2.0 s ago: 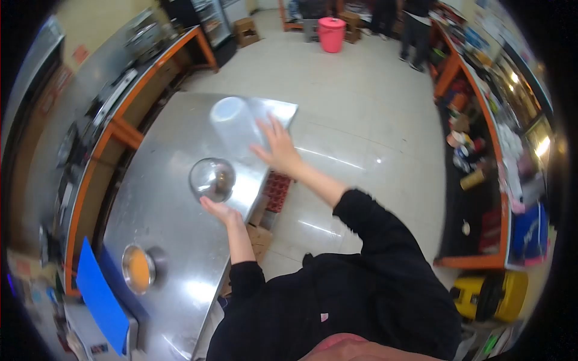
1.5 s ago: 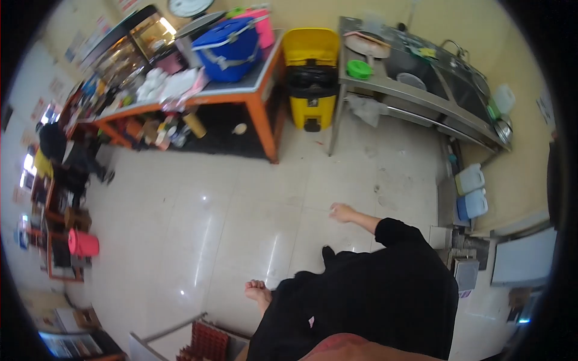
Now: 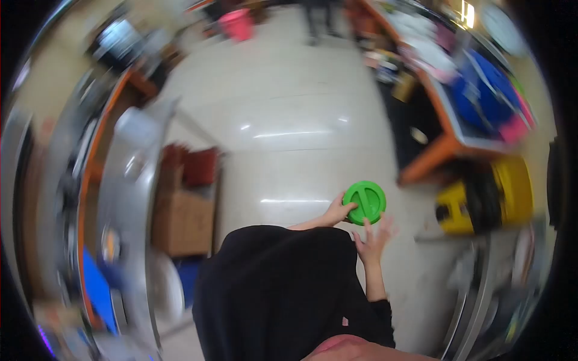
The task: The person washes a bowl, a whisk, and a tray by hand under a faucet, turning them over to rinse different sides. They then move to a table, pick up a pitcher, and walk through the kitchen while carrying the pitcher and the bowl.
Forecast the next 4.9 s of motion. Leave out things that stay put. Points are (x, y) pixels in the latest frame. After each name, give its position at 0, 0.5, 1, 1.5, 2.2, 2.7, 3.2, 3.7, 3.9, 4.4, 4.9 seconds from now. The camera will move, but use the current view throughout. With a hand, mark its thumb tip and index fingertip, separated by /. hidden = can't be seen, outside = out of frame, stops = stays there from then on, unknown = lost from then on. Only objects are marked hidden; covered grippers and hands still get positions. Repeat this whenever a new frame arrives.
green plastic lid: (364, 202) (132, 185) hidden hidden hidden hidden hidden hidden hidden hidden hidden
metal whisk: hidden hidden hidden hidden (502, 301) (479, 299) (504, 314) outside hidden hidden hidden
left hand: (352, 202)/(347, 192) (146, 194)/(153, 195) (190, 167)/(190, 166) (389, 249)/(390, 252) (497, 268)/(496, 266) (497, 274)/(503, 270) (502, 277)/(506, 275) unknown
right hand: (360, 232)/(367, 220) (341, 284)/(347, 278) (321, 266)/(327, 266) (329, 341)/(330, 343) (494, 317)/(494, 317) (466, 312)/(469, 313) (494, 328)/(489, 333) outside outside unknown

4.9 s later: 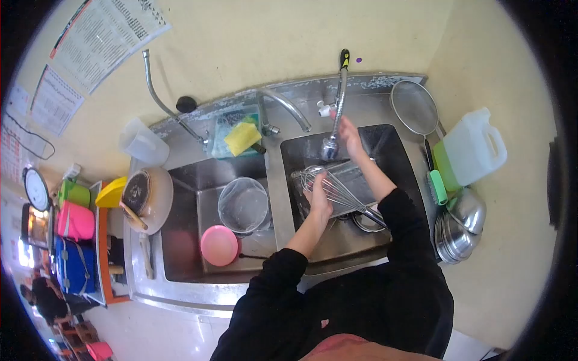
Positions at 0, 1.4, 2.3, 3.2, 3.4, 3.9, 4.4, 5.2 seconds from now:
metal whisk: (341, 192) (341, 196) (332, 190) (355, 204) (356, 203) (314, 190) (261, 220) (248, 329)
left hand: (324, 174)/(321, 177) (323, 184)/(316, 180) (294, 168)/(308, 168) (335, 176)/(338, 181) (325, 175)/(333, 179) (337, 184)/(334, 184) (305, 217)/(301, 213) (231, 351)/(237, 347)
right hand: (332, 130)/(329, 114) (342, 208)/(350, 188) (322, 196)/(320, 169) (372, 223)/(375, 217) (389, 229)/(391, 223) (346, 197)/(347, 190) (327, 221)/(326, 211) (270, 322)/(282, 315)

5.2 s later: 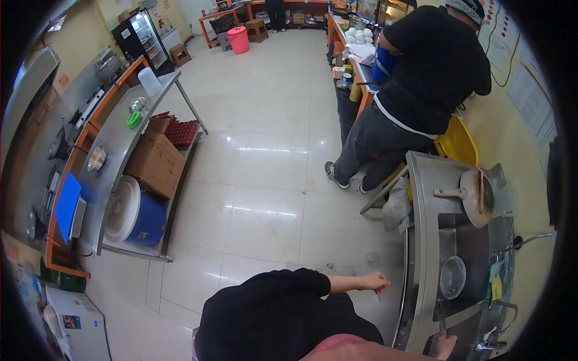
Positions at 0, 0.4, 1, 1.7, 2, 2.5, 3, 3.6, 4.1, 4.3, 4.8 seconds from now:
metal whisk: (441, 318) (399, 212) (181, 135) (119, 127) (120, 126) stops
left hand: (389, 283)/(386, 286) (323, 204)/(324, 209) (200, 258)/(201, 260) (173, 223)/(174, 224) (161, 219)/(162, 220) (145, 181)/(145, 184) (231, 171)/(227, 174) (343, 213)/(335, 213) (436, 297)/(436, 297) (440, 316)/(441, 316) (440, 316)/(443, 316)
right hand: (443, 333)/(444, 340) (422, 262)/(430, 261) (209, 131)/(214, 133) (124, 132)/(128, 130) (126, 135)/(127, 128) (170, 163)/(169, 162) (254, 236)/(255, 238) (312, 307)/(311, 309) (368, 349)/(366, 348) outside (441, 350)/(445, 349)

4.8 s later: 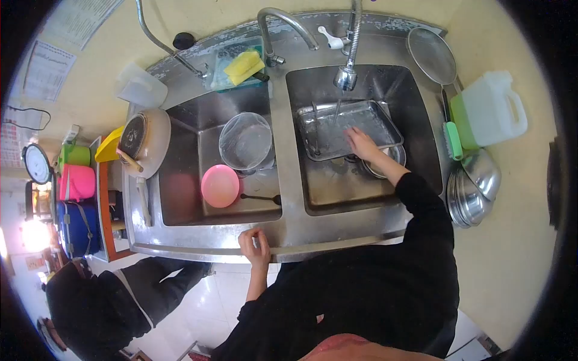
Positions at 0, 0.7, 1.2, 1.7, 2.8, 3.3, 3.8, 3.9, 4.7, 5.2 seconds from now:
pink plastic bowl: (220, 186) (220, 186) (220, 186) (217, 185) (158, 271) hidden hidden hidden hidden hidden
left hand: (260, 231)/(259, 230) (339, 125)/(338, 130) (262, 189)/(258, 193) (206, 191)/(203, 192) (282, 343)/(282, 341) (220, 348)/(213, 347) (198, 360)/outside outside (139, 348)/(139, 350) (145, 343)/(149, 344)
right hand: (349, 140)/(348, 132) (331, 39)/(326, 26) (323, 34)/(317, 26) (350, 76)/(343, 61) (214, 309)/(204, 301) (237, 280)/(240, 272) (184, 279)/(187, 276) (168, 282)/(169, 279) (136, 302)/(135, 298) (121, 302)/(122, 301)

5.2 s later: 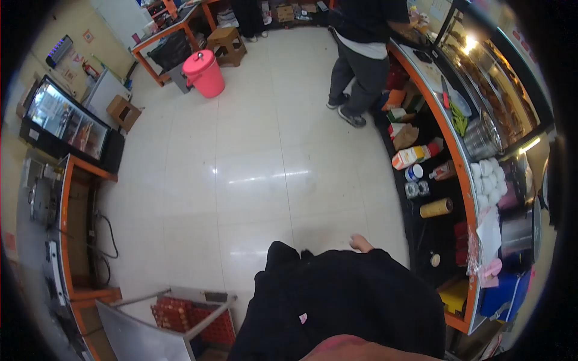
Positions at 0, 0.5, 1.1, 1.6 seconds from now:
left hand: (261, 302)/(254, 302) (214, 171)/(209, 173) (236, 105)/(231, 106) (249, 71)/(247, 73)
right hand: (349, 243)/(350, 240) (298, 143)/(299, 144) (315, 117)/(318, 121) (297, 58)/(298, 64)

